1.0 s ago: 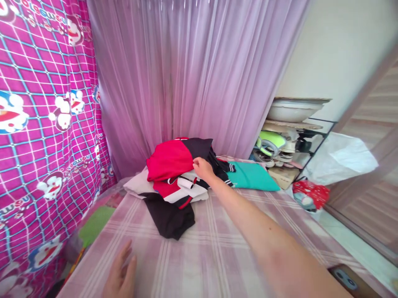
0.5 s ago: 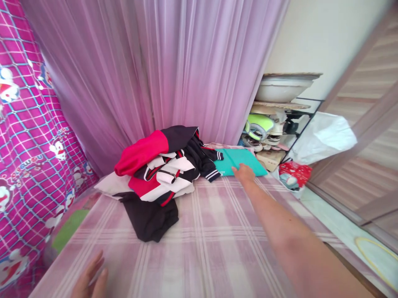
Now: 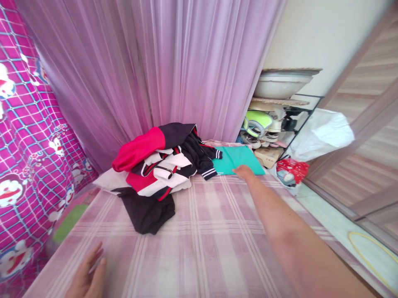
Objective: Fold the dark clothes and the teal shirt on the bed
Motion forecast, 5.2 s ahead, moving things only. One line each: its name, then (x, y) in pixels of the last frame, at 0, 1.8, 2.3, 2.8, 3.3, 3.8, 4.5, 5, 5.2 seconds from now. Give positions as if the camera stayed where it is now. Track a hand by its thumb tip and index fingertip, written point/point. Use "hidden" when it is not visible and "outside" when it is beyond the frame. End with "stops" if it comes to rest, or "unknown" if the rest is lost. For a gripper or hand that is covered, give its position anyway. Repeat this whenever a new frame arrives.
teal shirt: (237, 161) (251, 187) (220, 161) (199, 144) (183, 131) (183, 131) (183, 131) (183, 131) (187, 132)
left hand: (103, 259)/(101, 246) (111, 256)/(111, 239) (111, 258)/(112, 240) (114, 259)/(114, 243) (113, 258)/(113, 243) (115, 257)/(118, 241) (178, 156)/(176, 144) (180, 139)/(181, 135) (180, 127)/(181, 123)
right hand: (233, 170)/(235, 175) (255, 159)/(266, 167) unknown

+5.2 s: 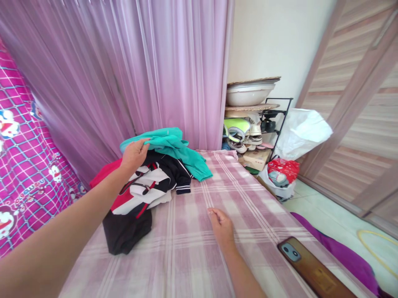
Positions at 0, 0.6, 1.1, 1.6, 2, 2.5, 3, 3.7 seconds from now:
teal shirt: (167, 147) (179, 206) (183, 211) (212, 230) (202, 256) (206, 244) stops
red, white and black jacket: (142, 188) (142, 188) (142, 188) (142, 188) (142, 188) (153, 192) (152, 174) (135, 180)
black garment: (127, 230) (127, 230) (127, 230) (127, 230) (127, 230) (126, 235) (133, 198) (89, 208)
left hand: (149, 145)/(152, 141) outside/(193, 295) (146, 188)/(132, 166) (172, 266)/(183, 240) (159, 255)/(162, 246) (145, 220)/(149, 186) (147, 186)/(146, 171) (148, 210)/(148, 201)
right hand: (213, 210)/(208, 209) (230, 202)/(227, 198) (208, 214)/(213, 203) (242, 203)/(241, 194) (210, 215)/(209, 205) (208, 220)/(208, 209) (209, 221)/(209, 211) (207, 217)/(207, 209)

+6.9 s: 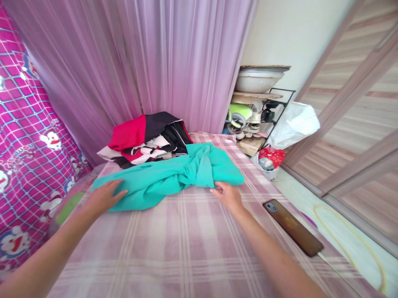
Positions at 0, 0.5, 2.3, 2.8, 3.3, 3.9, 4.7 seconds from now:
teal shirt: (174, 175) (172, 174) (169, 202) (163, 201) (167, 184) (173, 184) (179, 194)
left hand: (127, 191)/(124, 182) (125, 191)/(125, 190) (119, 162)/(119, 160) (127, 176)/(127, 173) (116, 125)/(109, 126) (158, 244)/(160, 229) (125, 241)/(133, 237)
right hand: (211, 190)/(212, 187) (218, 134)/(217, 135) (242, 161)/(245, 164) (208, 164)/(212, 160) (210, 129)/(214, 123) (252, 184)/(252, 190) (259, 213)/(253, 207)

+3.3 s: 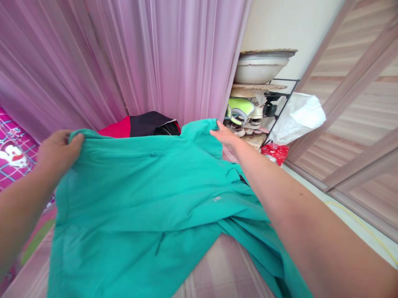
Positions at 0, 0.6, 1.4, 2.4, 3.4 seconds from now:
teal shirt: (162, 203) (170, 196) (178, 221) (177, 221) (160, 208)
left hand: (83, 133)/(76, 136) outside/(155, 274) outside/(114, 297) (123, 271)/(129, 242) (121, 268)/(128, 242)
right hand: (211, 130)/(214, 122) (267, 195)/(266, 201) (290, 245)/(276, 231) unknown

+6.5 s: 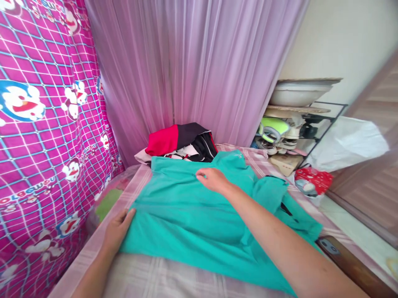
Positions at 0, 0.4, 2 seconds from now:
teal shirt: (208, 215) (202, 203) (213, 212)
left hand: (137, 209)/(134, 220) (140, 215)/(139, 226) (140, 206)/(138, 204)
right hand: (198, 176)/(195, 177) (167, 162)/(170, 161) (271, 197)/(278, 200)

